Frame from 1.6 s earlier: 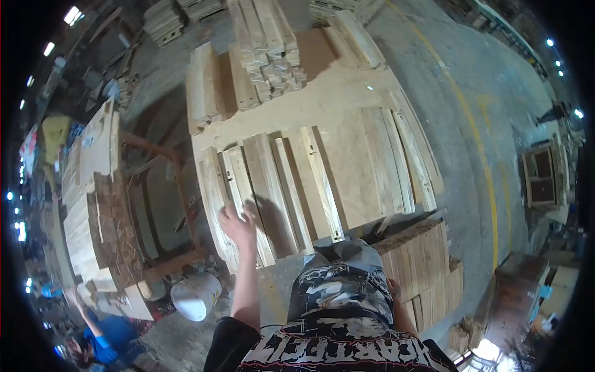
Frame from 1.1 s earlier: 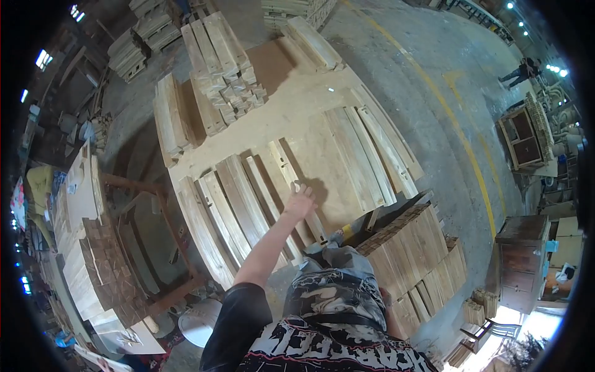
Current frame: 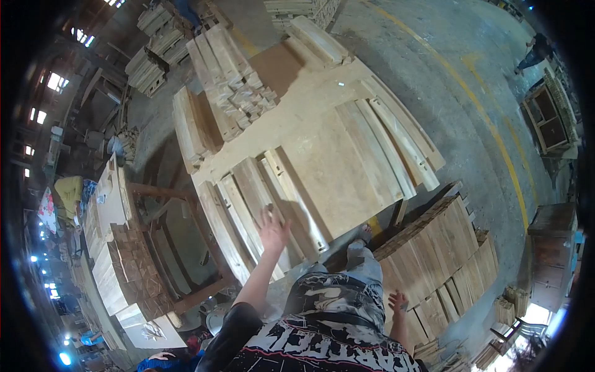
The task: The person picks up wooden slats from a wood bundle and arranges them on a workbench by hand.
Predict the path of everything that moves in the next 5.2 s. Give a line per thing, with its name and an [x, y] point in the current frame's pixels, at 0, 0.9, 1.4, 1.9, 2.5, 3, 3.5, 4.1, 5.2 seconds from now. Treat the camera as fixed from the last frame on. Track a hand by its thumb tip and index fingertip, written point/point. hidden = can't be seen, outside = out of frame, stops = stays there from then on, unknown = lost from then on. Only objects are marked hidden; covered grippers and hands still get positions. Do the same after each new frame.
tan curved wooden slat: [278, 202] [270, 226] [283, 220] [291, 223] [292, 224] [296, 224] [301, 221] [298, 224] [310, 207]
left hand: [288, 222]/[273, 208] [260, 247]/[264, 248] [227, 258]/[219, 257] [257, 284]/[239, 274] [253, 291]/[231, 273] [232, 263]/[223, 258] [231, 272]/[222, 268] [252, 265]/[234, 256] [238, 262]/[228, 259]
right hand: [397, 289]/[394, 289] [273, 284]/[282, 269] [284, 272]/[286, 268] [294, 268]/[291, 268] [290, 269]/[289, 270] [287, 271]/[286, 271] [286, 271]/[286, 271] [282, 272]/[283, 272] [303, 263]/[310, 252]

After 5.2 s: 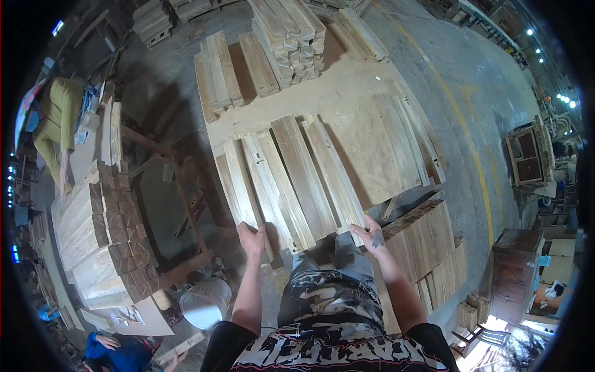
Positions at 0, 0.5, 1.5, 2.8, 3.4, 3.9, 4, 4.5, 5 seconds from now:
tan curved wooden slat: [337, 179] [344, 160] [391, 139] stops
pale curved wooden slat: [244, 191] [327, 196] [389, 172] [341, 157] [344, 160] [281, 180] [256, 192] [247, 207] [247, 207]
left hand: [262, 228]/[248, 224] [324, 234]/[317, 210] [396, 214]/[385, 207] [376, 184]/[359, 178] [374, 181]/[366, 187] [322, 217]/[317, 229] [295, 224]/[289, 235] [287, 217]/[270, 219] [288, 241]/[285, 250]
right hand: [351, 227]/[354, 218] [332, 200]/[334, 186] [430, 159]/[431, 147] [429, 181]/[425, 183] [423, 179]/[422, 178] [413, 183]/[414, 177] [411, 184]/[413, 177] [409, 186]/[409, 184] [409, 186]/[409, 183]

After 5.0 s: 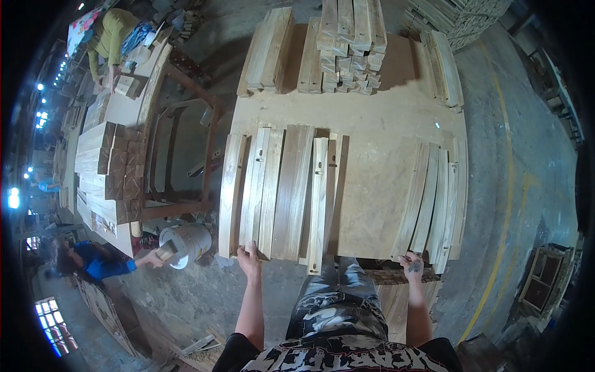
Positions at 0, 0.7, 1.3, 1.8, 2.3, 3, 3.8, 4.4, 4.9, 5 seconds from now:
tan curved wooden slat: [413, 200] [413, 200] [413, 200] [413, 200] [413, 200] [413, 200] [413, 200] [394, 211] [385, 215] [386, 215]
pale wooden slat with mortise holes: [254, 189] [249, 189] [244, 207] [251, 193] stops
wooden slat with brown mortised side: [270, 193] [270, 193] [270, 193] [270, 193] [269, 192] [269, 202] [362, 195] [374, 204] [367, 213] [370, 214]
left hand: [251, 243]/[247, 247] [238, 242]/[243, 239] [227, 263]/[247, 258] [246, 260]/[234, 260] [272, 260]/[259, 243] [263, 245]/[280, 240] [364, 249]/[350, 231] [376, 254]/[365, 240] [355, 252]/[364, 256] [359, 252]/[368, 255]
right hand: [399, 258]/[402, 254] [398, 257]/[402, 256] [399, 258]/[403, 256] [399, 258]/[406, 255] [398, 258]/[405, 254] [398, 258]/[405, 253] [393, 253]/[412, 244] [382, 269]/[399, 254] [393, 261]/[375, 265] [393, 261]/[377, 263]

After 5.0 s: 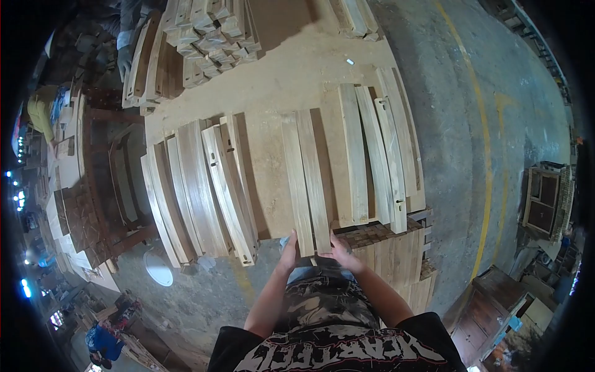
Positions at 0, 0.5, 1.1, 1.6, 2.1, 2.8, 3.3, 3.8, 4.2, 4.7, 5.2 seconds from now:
tan curved wooden slat: [313, 181] [314, 179] [316, 182] [304, 173] [286, 202] [108, 317] [84, 274] [72, 268] [69, 270] hidden hidden
wooden slat with brown mortised side: [297, 184] [301, 180] [296, 184] [289, 172] [280, 210] [109, 321] [86, 279] [73, 272] [69, 273] hidden hidden
left hand: [290, 231]/[307, 230] [299, 236]/[297, 239] [292, 245]/[303, 244] [310, 250]/[306, 242] [301, 246]/[300, 227] [124, 330]/[119, 314] [81, 275]/[84, 276] [84, 260]/[79, 271] [81, 263]/[74, 274] [151, 247]/[130, 233] [225, 249]/[224, 237]
right hand: [334, 231]/[320, 236] [329, 233]/[324, 235] [332, 238]/[327, 241] [296, 221]/[317, 199] [292, 227]/[310, 193] [286, 260]/[286, 234] [259, 295]/[258, 276] unknown

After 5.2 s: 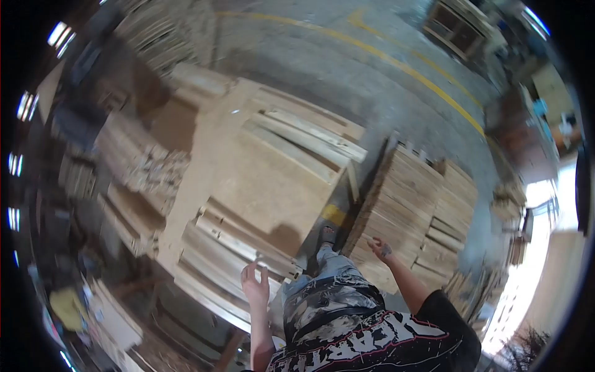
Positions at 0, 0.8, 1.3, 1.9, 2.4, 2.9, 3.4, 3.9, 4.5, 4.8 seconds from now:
bundle of wooden slats: hidden [370, 274] [370, 274] [370, 274] [370, 274] [369, 276] [368, 277] [362, 272] [355, 268] [355, 268]
left hand: [263, 269]/[256, 263] [285, 277]/[281, 264] [345, 306]/[340, 296] [354, 315]/[346, 312] [354, 279]/[346, 282] [348, 248]/[341, 252] [348, 247]/[343, 252] [340, 244]/[336, 248] [324, 238]/[322, 241] [325, 238]/[322, 241]
right hand: [368, 241]/[372, 237] [349, 330]/[349, 329] [375, 336]/[372, 335] [409, 333]/[404, 332] [396, 307]/[393, 309] [397, 285]/[399, 283] [400, 281]/[401, 285] [391, 278]/[394, 279] [393, 277]/[399, 280] [395, 277]/[400, 280]

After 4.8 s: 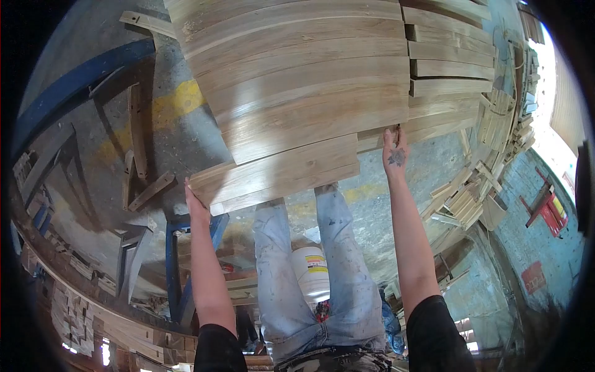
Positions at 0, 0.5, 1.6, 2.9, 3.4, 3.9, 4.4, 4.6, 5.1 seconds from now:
bundle of wooden slats: [280, 172] [281, 174] [290, 171] [339, 258] outside outside [164, 368] [164, 368] [148, 371]
left hand: [184, 179]/[195, 175] [184, 179]/[196, 174] [193, 174]/[207, 169] [215, 276]/[223, 257] outside outside/[155, 362] [165, 369]/[163, 368] outside outside
right hand: [385, 132]/[400, 128] [388, 133]/[401, 126] [375, 137]/[368, 139] [463, 235]/[433, 223] [497, 353]/[469, 337] outside outside outside unknown

